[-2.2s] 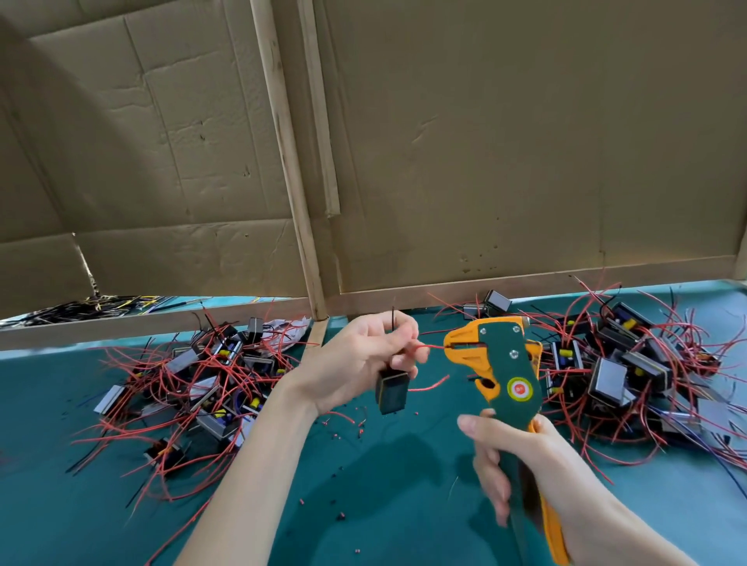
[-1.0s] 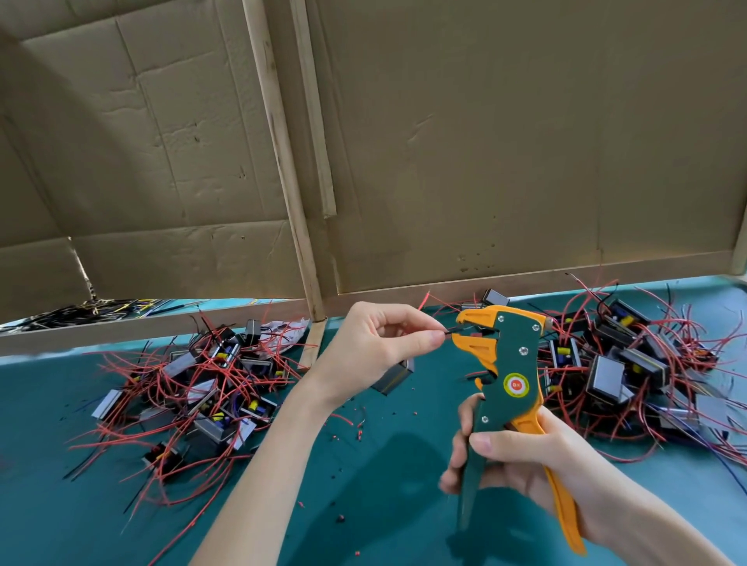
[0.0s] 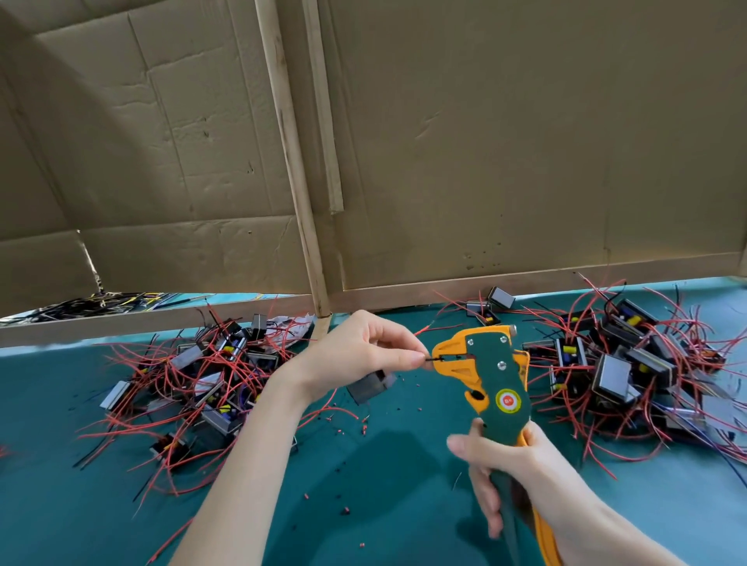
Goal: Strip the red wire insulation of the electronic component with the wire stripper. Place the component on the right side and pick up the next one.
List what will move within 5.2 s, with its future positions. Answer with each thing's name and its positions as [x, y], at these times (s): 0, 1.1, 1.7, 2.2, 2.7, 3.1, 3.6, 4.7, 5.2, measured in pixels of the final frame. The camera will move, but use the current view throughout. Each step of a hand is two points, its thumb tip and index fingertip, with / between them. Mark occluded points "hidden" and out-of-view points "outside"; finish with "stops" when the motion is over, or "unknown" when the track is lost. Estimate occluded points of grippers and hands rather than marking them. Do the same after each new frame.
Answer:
green and orange wire stripper: [504, 397] hidden [522, 387] [528, 383] [529, 384] [525, 380] [515, 378] [504, 394] [510, 398]
black component with red wires: [371, 386] hidden [655, 433] stops
black component with red wires: hidden [274, 447] [303, 439] [389, 388] [385, 384] [383, 392] [394, 399] [373, 403] [365, 405]

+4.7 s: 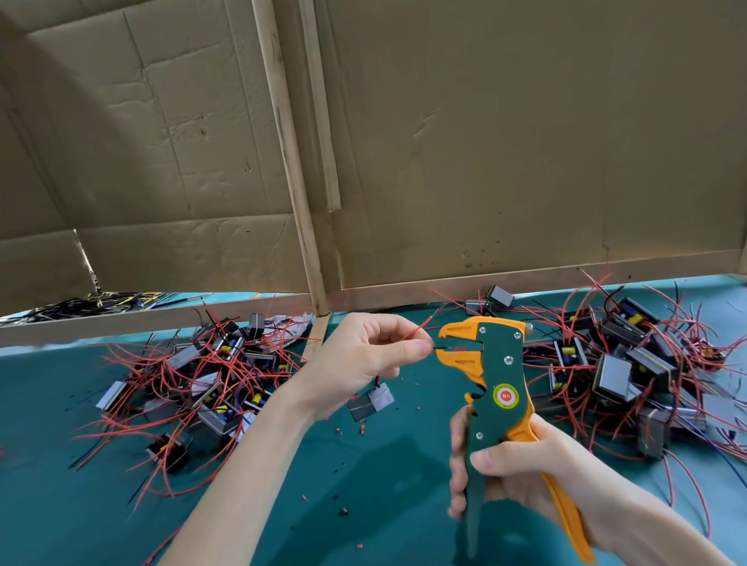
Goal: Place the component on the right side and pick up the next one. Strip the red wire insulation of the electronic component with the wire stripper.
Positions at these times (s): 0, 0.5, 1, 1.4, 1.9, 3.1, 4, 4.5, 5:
green and orange wire stripper: [503, 393] [509, 397] [513, 381] [506, 391] [503, 406] [531, 398] [513, 383] [566, 361] [593, 348]
black component with red wires: [371, 403] [363, 404] [371, 380] [368, 392] [356, 395] hidden hidden hidden hidden
pile of wired black components: [198, 392] [198, 392] [198, 392] [198, 392] [198, 392] [198, 392] [212, 392] [216, 406] [216, 409]
left hand: [430, 345]/[433, 353] [430, 351]/[428, 357] [420, 337]/[432, 328] [428, 344]/[430, 350] [424, 359]/[426, 364] [630, 350]/[646, 333] [236, 325]/[217, 332] [270, 347]/[249, 343] [272, 339]/[243, 331]
right hand: [465, 468]/[448, 452] [458, 454]/[479, 470] [469, 448]/[461, 435] [466, 457]/[459, 450] [456, 472]/[469, 472] [493, 443]/[466, 422] [477, 426]/[464, 418] [517, 381]/[517, 381] [546, 364]/[545, 364]

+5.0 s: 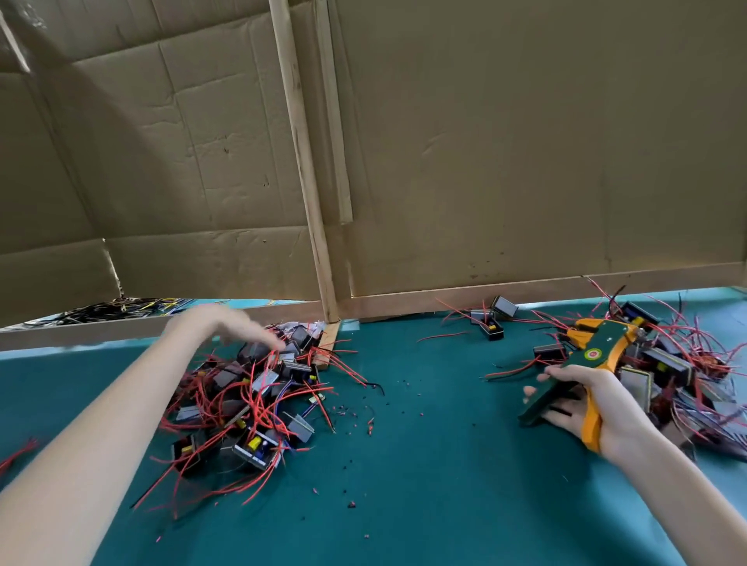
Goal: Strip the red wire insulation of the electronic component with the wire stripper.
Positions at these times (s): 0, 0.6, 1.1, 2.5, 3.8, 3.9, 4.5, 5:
green and orange wire stripper: [591, 357] [560, 366] [540, 370] [509, 393] [503, 390] [506, 387] [515, 383] [510, 390]
black component with red wires: hidden [324, 352] [391, 350] [399, 382] [406, 389] [397, 378] [394, 364] [393, 349]
left hand: [287, 345]/[259, 337] [337, 317]/[330, 301] [400, 323]/[408, 337] [442, 345]/[439, 356] [420, 329]/[441, 358] [411, 324]/[444, 331] [434, 346]/[427, 344] [439, 346]/[448, 344]
right hand: [546, 372]/[544, 372] [519, 388]/[513, 386] [504, 403]/[490, 397] [475, 453]/[460, 442] [458, 445]/[468, 452] [462, 441]/[457, 435] [472, 437]/[461, 429] [473, 447]/[460, 440]

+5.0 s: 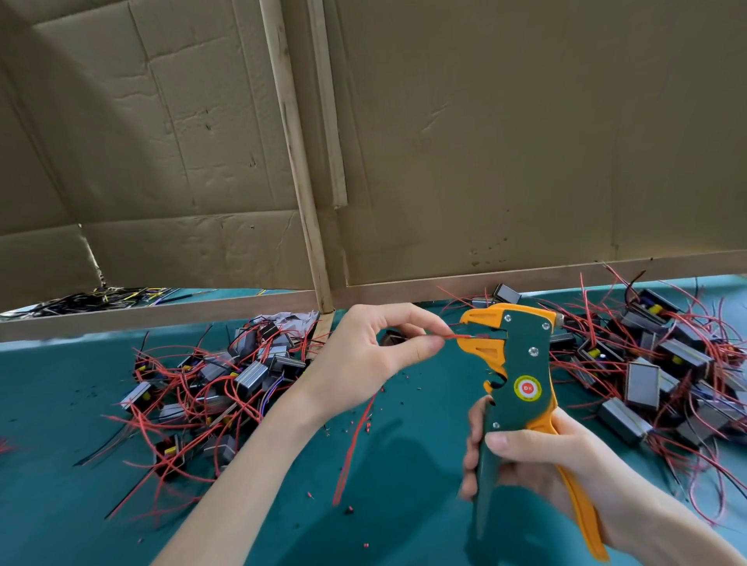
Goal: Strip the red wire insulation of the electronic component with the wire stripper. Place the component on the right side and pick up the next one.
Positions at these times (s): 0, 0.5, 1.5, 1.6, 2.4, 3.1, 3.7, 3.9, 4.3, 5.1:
green and orange wire stripper: [524, 386] [520, 394] [524, 391] [523, 393] [521, 396] [506, 397] [521, 377] [537, 378] [545, 370] [586, 363]
black component with red wires: [393, 341] [386, 339] [392, 382] [391, 383] [385, 386] [379, 385] [480, 305] [641, 269] [678, 323] hidden
left hand: [444, 338]/[455, 335] [449, 337]/[448, 346] [449, 337]/[449, 351] [449, 338]/[449, 352] [450, 342]/[447, 356] [427, 348]/[432, 362] [492, 249]/[500, 247] [598, 232]/[600, 221] [460, 325]/[473, 311] [298, 329]/[304, 319]
right hand: [484, 450]/[468, 441] [477, 458]/[472, 453] [483, 457]/[471, 452] [484, 460]/[472, 452] [476, 461]/[471, 454] [468, 480]/[459, 456] [477, 446]/[463, 421] [494, 422]/[473, 416] [508, 405]/[488, 397] [531, 374]/[520, 370]

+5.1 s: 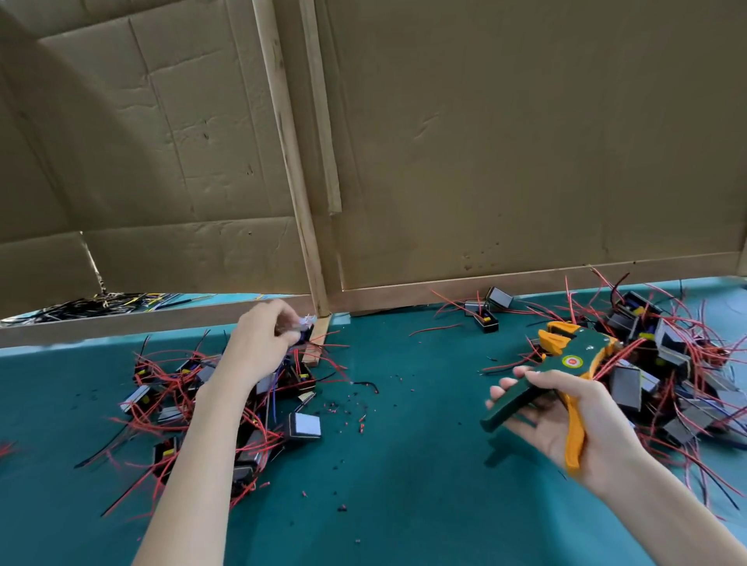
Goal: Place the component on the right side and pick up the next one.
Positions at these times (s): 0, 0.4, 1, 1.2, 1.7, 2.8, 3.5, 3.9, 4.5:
green and orange wire stripper: [570, 364] [561, 366] [556, 365] [554, 366] [548, 365] [510, 387] [506, 397] [515, 385] [518, 373]
black component with red and blue wires: [301, 330] [377, 331] [402, 411] [407, 398] hidden [374, 377] [363, 381] [387, 375] [390, 365]
left hand: [294, 333]/[300, 323] [371, 324]/[380, 323] [421, 388]/[421, 389] [430, 403]/[427, 398] [394, 360]/[412, 362] [443, 335]/[437, 342] [434, 349]/[426, 358] [417, 322]/[436, 340] [428, 328]/[441, 314]
right hand: [518, 375]/[508, 371] [512, 380]/[502, 378] [509, 385]/[498, 382] [509, 389]/[494, 381] [507, 392]/[491, 384] [468, 447]/[456, 440] [459, 456]/[466, 454] [458, 436]/[487, 463] [469, 432]/[460, 422]

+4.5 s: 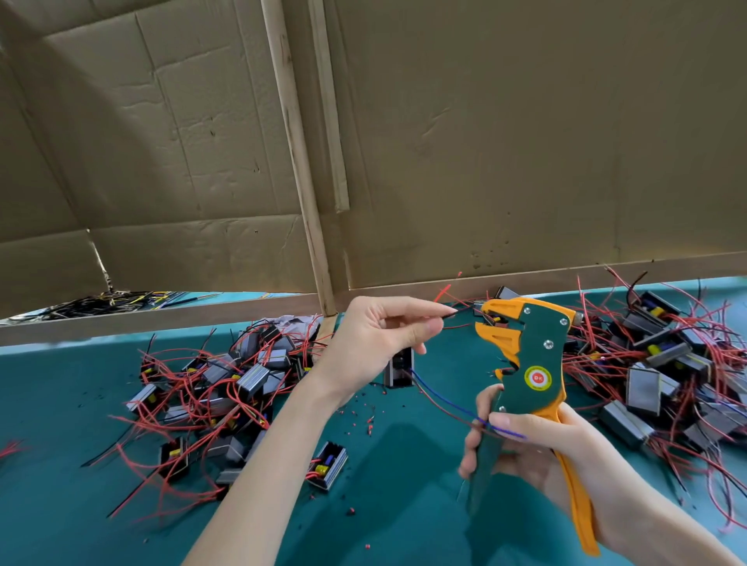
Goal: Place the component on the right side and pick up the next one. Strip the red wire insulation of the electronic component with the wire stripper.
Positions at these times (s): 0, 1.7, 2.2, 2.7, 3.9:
black component with red and blue wires: [400, 366] [455, 330] [549, 326] [642, 323] [642, 323]
black component with red wires: [328, 467] [328, 467] [328, 467] [328, 467] [394, 407]
left hand: [439, 328]/[453, 314] [476, 256]/[483, 254] unknown
right hand: [484, 437]/[473, 425] [498, 394]/[484, 407] unknown

